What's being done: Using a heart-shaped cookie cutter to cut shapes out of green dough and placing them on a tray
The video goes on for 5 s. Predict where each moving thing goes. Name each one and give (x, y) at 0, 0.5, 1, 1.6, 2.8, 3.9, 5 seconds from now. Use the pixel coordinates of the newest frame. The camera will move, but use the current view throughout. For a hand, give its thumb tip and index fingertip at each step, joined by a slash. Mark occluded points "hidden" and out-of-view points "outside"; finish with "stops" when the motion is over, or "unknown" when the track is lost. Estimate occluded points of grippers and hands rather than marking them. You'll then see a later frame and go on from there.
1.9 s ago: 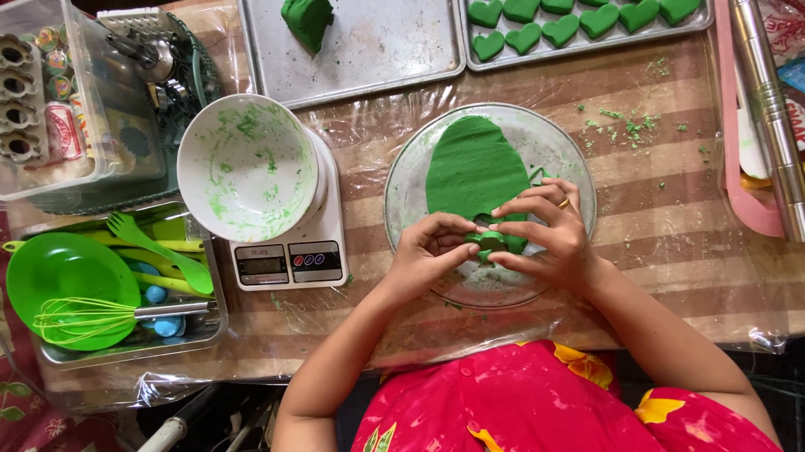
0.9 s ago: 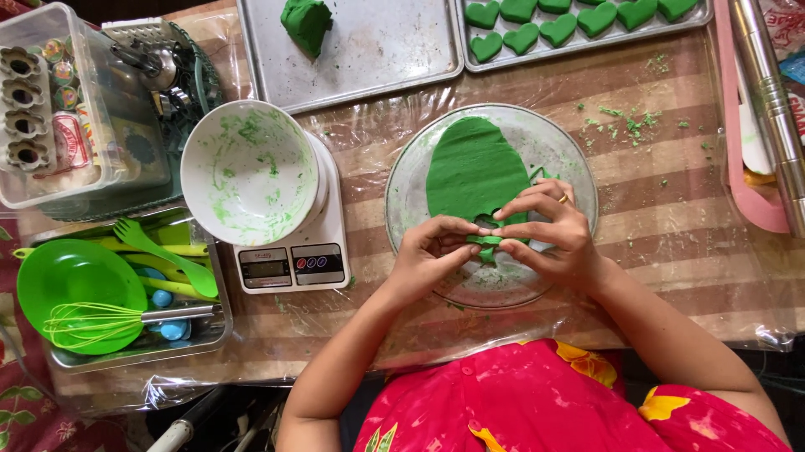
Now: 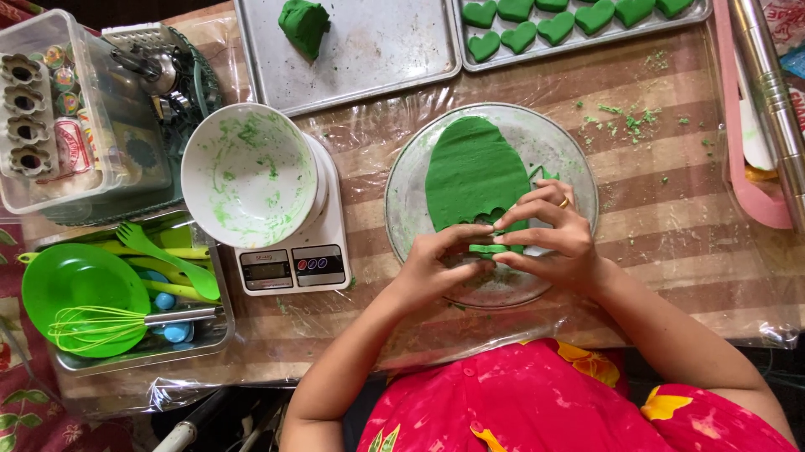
green dough heart: (487, 249) (487, 244) (485, 241) (478, 233) (483, 242) stops
left hand: (486, 263)/(490, 230) (487, 263)/(487, 223) (482, 256)/(481, 228) (474, 248)/(475, 221) (473, 252)/(481, 218) (478, 255)/(482, 228) (484, 256)/(490, 226)
right hand: (492, 255)/(499, 244) (489, 252)/(498, 240) (492, 247)/(500, 239) (491, 253)/(492, 224) (501, 247)/(498, 234) (517, 223)/(501, 224) (502, 238)/(498, 233)

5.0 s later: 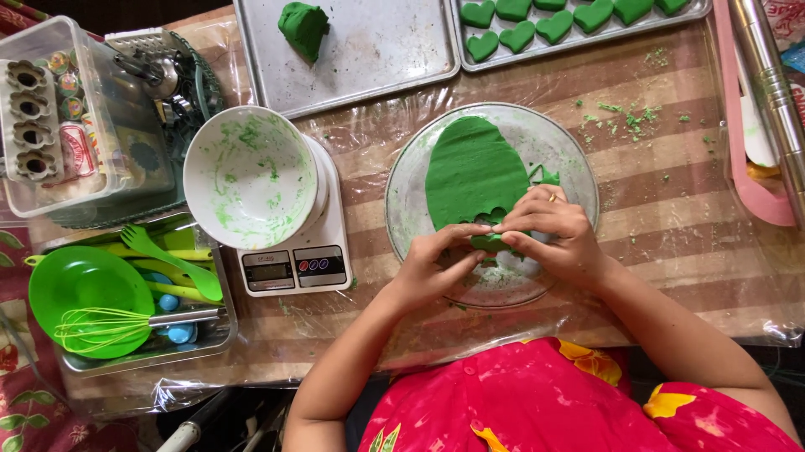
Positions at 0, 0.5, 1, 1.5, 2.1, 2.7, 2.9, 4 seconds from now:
green dough heart: (488, 241) (489, 241) (496, 235) (492, 235) (484, 248) (469, 233) (480, 238) (483, 240)
left hand: (484, 256)/(490, 226) (479, 257)/(478, 214) (478, 255)/(472, 215) (477, 249)/(472, 216) (471, 245)/(472, 213) (465, 243)/(453, 208) (475, 251)/(463, 216) (483, 258)/(474, 221)
right hand: (502, 238)/(498, 233) (487, 254)/(492, 230) (488, 246)/(501, 224) (486, 244)/(494, 226) (493, 242)/(494, 242) stops

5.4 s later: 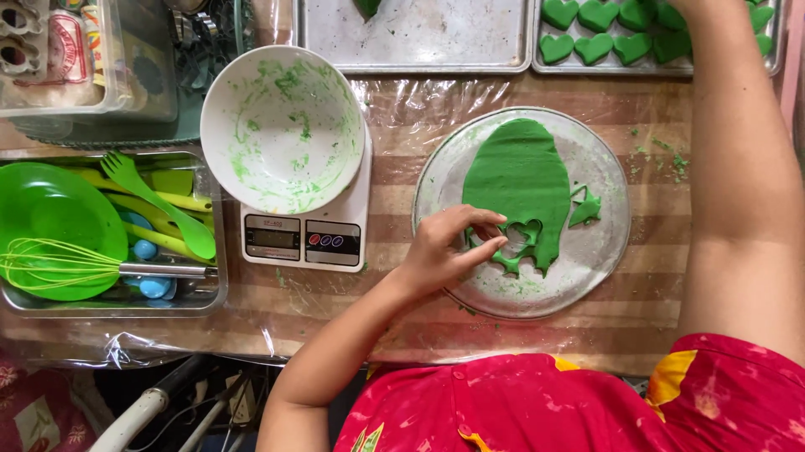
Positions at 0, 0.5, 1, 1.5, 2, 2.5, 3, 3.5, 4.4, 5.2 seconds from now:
heart-shaped metal cookie cutter: (513, 240) (513, 240) (513, 240) (543, 234) (542, 239) stops
left hand: (503, 238)/(504, 221) (491, 223)/(492, 209) (496, 226)/(501, 217) (516, 268)/(528, 259) (516, 265)/(526, 261) (517, 268)/(526, 262) (516, 268)/(525, 261) (527, 282)/(536, 264) (528, 279)/(535, 260) (528, 282)/(537, 258)

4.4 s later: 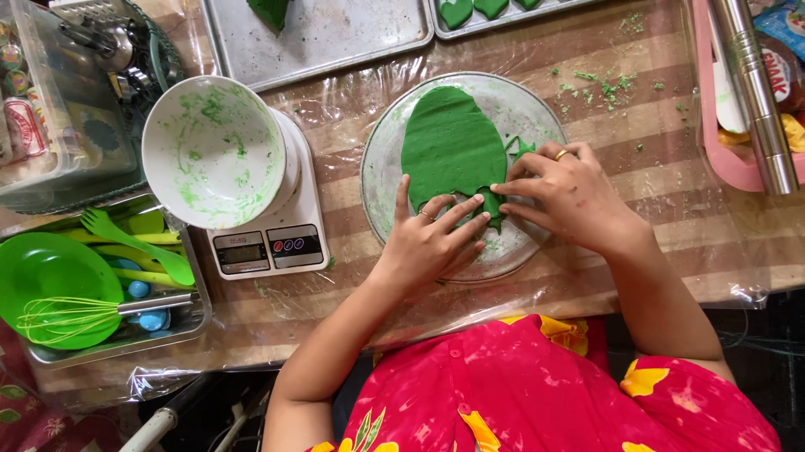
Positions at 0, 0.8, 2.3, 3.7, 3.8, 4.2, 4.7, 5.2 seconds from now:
right hand: (502, 209)/(507, 194) (508, 202)/(511, 188) (500, 195)/(505, 180) (486, 216)/(491, 192) stops

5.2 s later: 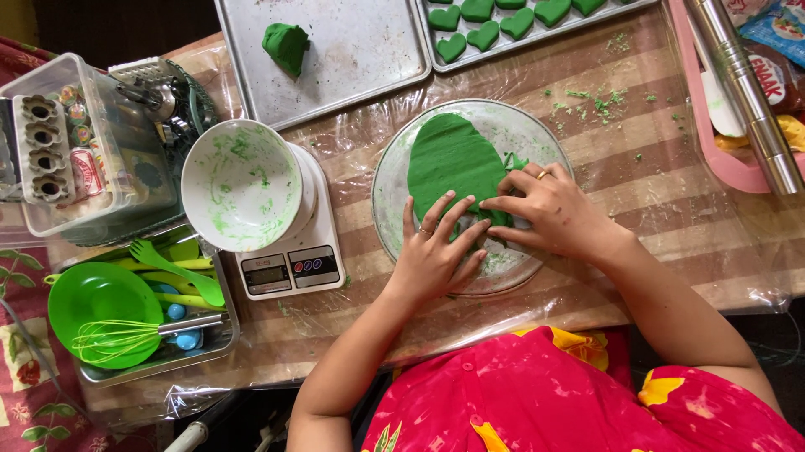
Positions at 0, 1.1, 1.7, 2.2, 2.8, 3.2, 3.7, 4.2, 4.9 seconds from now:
right hand: (489, 229)/(493, 207) (489, 230)/(494, 207) (490, 229)/(493, 206) (493, 229)/(500, 206) (496, 230)/(503, 208) stops

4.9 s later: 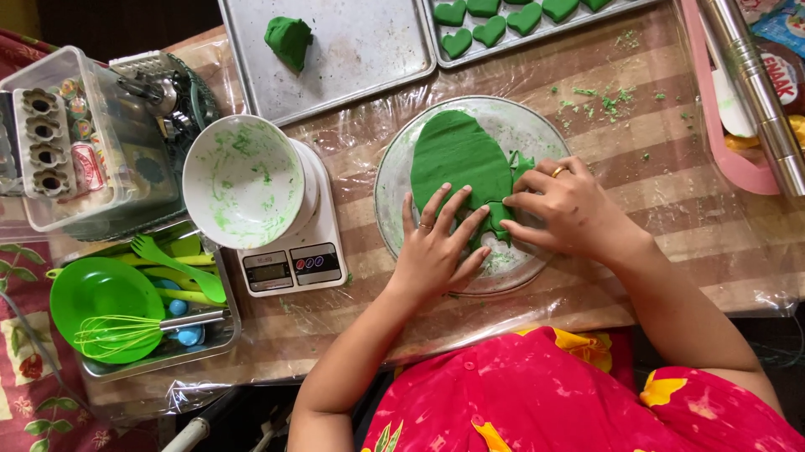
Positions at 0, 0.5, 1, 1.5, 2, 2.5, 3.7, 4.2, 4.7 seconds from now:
left hand: (488, 247)/(486, 208) (487, 248)/(480, 201) (487, 246)/(480, 202) (487, 246)/(480, 202) (487, 247)/(481, 203) (487, 247)/(489, 214) (486, 245)/(486, 214) (486, 248)/(489, 226) (486, 248)/(486, 217)
right hand: (505, 224)/(512, 206) (491, 230)/(492, 204) (496, 226)/(495, 200) (500, 224)/(496, 203) (503, 215)/(490, 202) (502, 224)/(503, 201) (504, 224)/(514, 201) stops

